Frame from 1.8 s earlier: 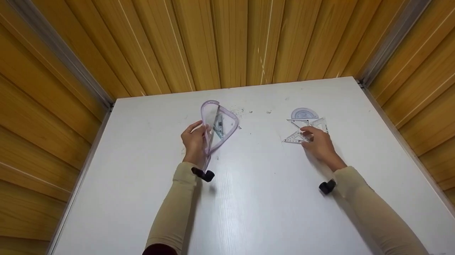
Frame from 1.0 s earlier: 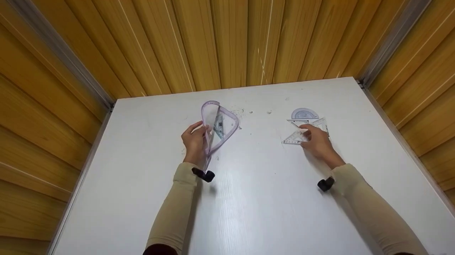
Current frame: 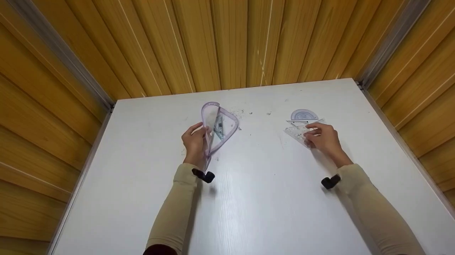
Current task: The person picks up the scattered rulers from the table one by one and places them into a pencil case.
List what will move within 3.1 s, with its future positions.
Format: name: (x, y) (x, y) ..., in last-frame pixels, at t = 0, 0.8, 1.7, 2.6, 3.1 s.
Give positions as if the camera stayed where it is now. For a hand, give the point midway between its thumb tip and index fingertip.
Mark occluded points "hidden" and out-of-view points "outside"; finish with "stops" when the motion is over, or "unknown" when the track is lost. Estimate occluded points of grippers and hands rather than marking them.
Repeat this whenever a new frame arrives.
clear set square with dark scale marks: (298, 135) (299, 127) (295, 116) (274, 111) (263, 112)
right hand: (309, 134) (311, 126) (306, 116) (284, 111) (273, 112)

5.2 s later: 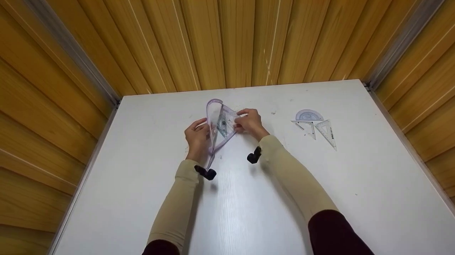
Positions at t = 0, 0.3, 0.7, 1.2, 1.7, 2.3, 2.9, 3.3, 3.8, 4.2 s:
right hand: (240, 120) (237, 121) (234, 121) (233, 123) (233, 125) (233, 125) (233, 125) (235, 123) (239, 118) (247, 114)

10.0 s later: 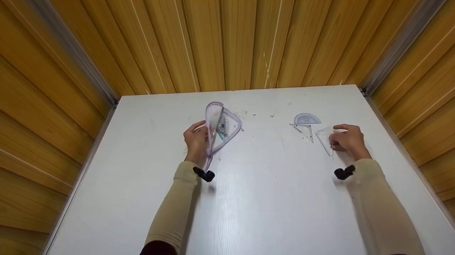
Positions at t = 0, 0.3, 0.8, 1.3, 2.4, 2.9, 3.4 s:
long clear set square with black logo: (326, 137) (325, 137) (327, 129) (322, 124) (307, 115) (297, 114) (286, 114)
right hand: (335, 134) (337, 133) (339, 123) (335, 117) (318, 108) (308, 107) (296, 106)

